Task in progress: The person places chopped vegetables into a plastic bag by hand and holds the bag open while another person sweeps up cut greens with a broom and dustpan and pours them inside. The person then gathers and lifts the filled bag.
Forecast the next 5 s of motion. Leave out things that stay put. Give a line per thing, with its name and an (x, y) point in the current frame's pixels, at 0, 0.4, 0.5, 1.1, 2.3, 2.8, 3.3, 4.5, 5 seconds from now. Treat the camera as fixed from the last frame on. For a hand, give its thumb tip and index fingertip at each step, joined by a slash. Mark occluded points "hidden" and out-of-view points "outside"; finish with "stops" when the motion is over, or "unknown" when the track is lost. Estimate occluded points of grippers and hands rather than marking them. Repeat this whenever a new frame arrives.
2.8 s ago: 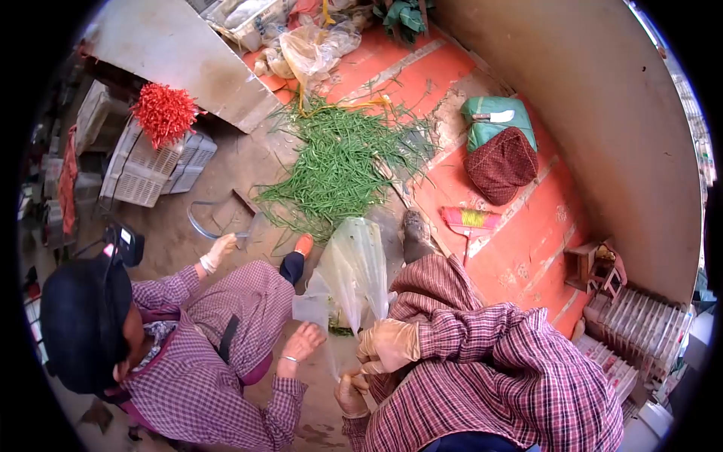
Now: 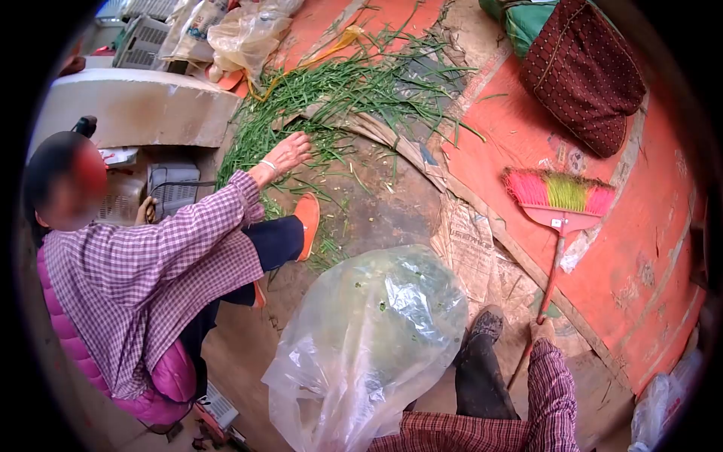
translucent plastic bag of greens: hidden (355, 358) (353, 363) (314, 419) outside outside outside outside outside
pink and yellow broom: hidden (564, 238) (566, 247) (305, 166) (121, 351) stops

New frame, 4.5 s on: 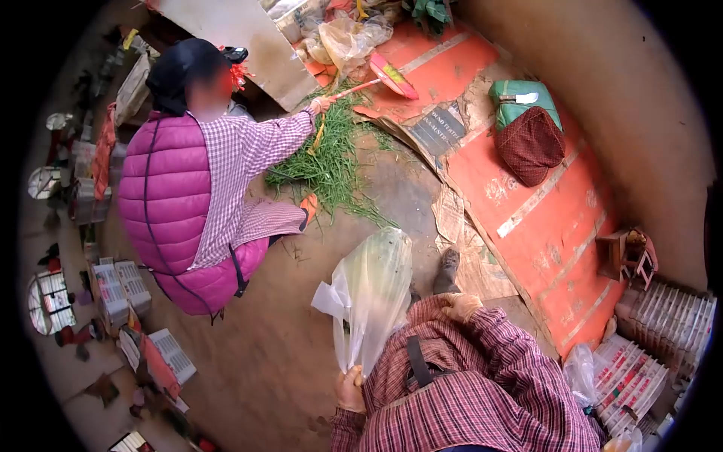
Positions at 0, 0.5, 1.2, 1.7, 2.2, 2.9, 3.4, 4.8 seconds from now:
translucent plastic bag of greens: (371, 292) (370, 305) (372, 316) (372, 315) (372, 315) (369, 314) (360, 324) (334, 214)
left hand: (358, 369)/(360, 369) (364, 369)/(364, 371) (374, 374)/(375, 376) (374, 369)/(377, 371) (375, 363)/(377, 365) (374, 361)/(375, 364) (346, 364)/(353, 363) (339, 255)/(347, 254)
right hand: (445, 310)/(442, 298) (455, 311)/(454, 300) (474, 329)/(475, 317) (480, 329)/(481, 319) (477, 324)/(477, 316) (475, 319)/(474, 312) (437, 323)/(435, 313) (355, 265)/(350, 259)

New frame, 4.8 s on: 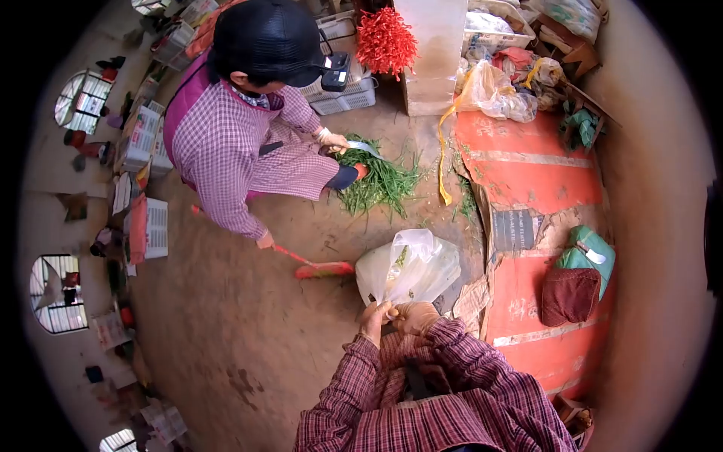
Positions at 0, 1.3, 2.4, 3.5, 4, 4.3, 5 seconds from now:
translucent plastic bag of greens: (407, 269) (392, 268) (397, 240) (395, 233) (402, 234) (403, 224) (397, 238)
left hand: (386, 304)/(392, 306) (324, 280)/(327, 275) (363, 297)/(354, 305) (367, 279)/(353, 285) (347, 261)/(351, 258) (361, 264)/(362, 269) (355, 283)/(356, 289)
right hand: (395, 324)/(393, 314) (448, 251)/(443, 251) (448, 225)/(442, 225) (451, 233)/(445, 232) (439, 251)/(435, 253) (431, 266)/(435, 268) (427, 266)/(432, 267)

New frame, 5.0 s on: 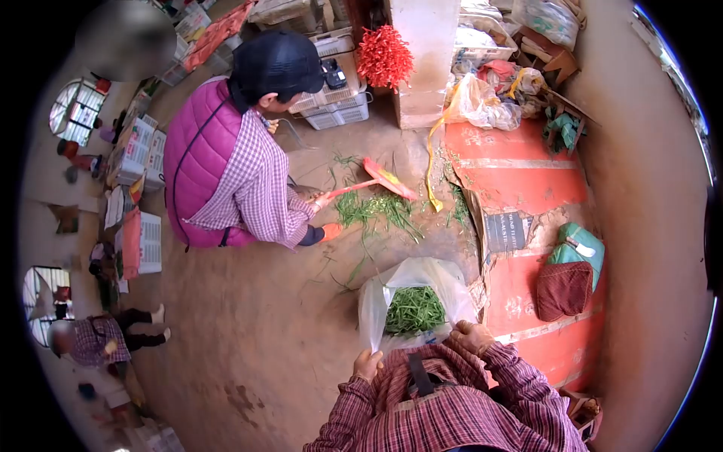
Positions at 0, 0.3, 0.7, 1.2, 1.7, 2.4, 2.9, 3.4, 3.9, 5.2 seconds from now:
translucent plastic bag of greens: (416, 302) (410, 302) (409, 302) (406, 309) (406, 309) (419, 310) (426, 309) (426, 311) (428, 311) (450, 305)
right hand: (453, 333)/(456, 328) (452, 334)/(455, 328) (452, 333)/(457, 328) (452, 338)/(456, 333) (454, 339)/(458, 333) (453, 342)/(456, 335) (455, 342)/(458, 337) (455, 344)/(457, 339) (453, 343)/(454, 337) (473, 339)/(471, 331)

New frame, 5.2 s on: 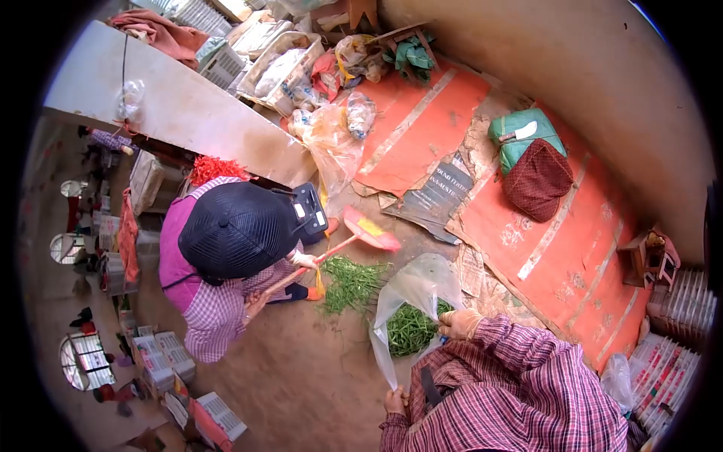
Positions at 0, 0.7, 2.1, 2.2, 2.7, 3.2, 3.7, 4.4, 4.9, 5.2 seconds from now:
translucent plastic bag of greens: (415, 311) (406, 321) (405, 322) (404, 323) (402, 326) (399, 331) (402, 328) (395, 335) (391, 344) (392, 347)
right hand: (442, 331)/(440, 322) (435, 337)/(436, 329) (437, 339)/(437, 331) (437, 338)/(438, 330) (438, 339)/(439, 331) (435, 340)/(436, 330) stops

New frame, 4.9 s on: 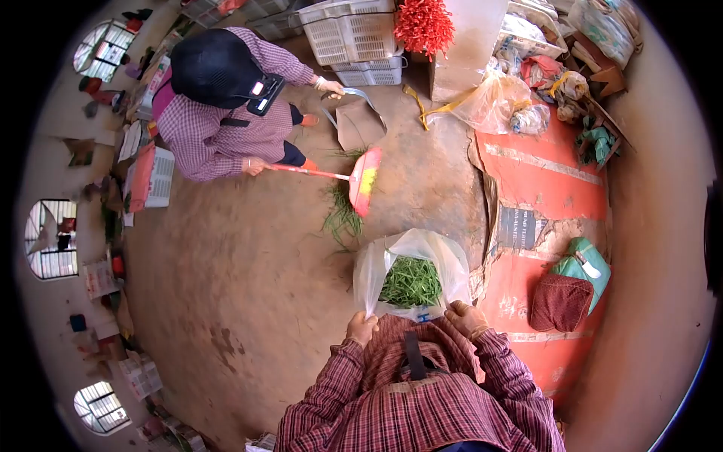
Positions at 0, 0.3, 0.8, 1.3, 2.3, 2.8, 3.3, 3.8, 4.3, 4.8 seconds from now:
translucent plastic bag of greens: (411, 275) (408, 277) (401, 278) (398, 278) (385, 244) (389, 245) (391, 247) (379, 246) stops
left hand: (374, 317)/(375, 317) (376, 322)/(375, 321) (374, 322)/(374, 322) (366, 308)/(367, 309) (334, 269)/(335, 269) (332, 267)/(333, 266) (334, 273)/(335, 274) stops
right hand: (447, 312)/(451, 307) (445, 311)/(451, 306) (439, 310)/(445, 306) (438, 300)/(441, 298) (412, 248)/(418, 245) (421, 244)/(421, 244) (425, 253)/(425, 254) stops

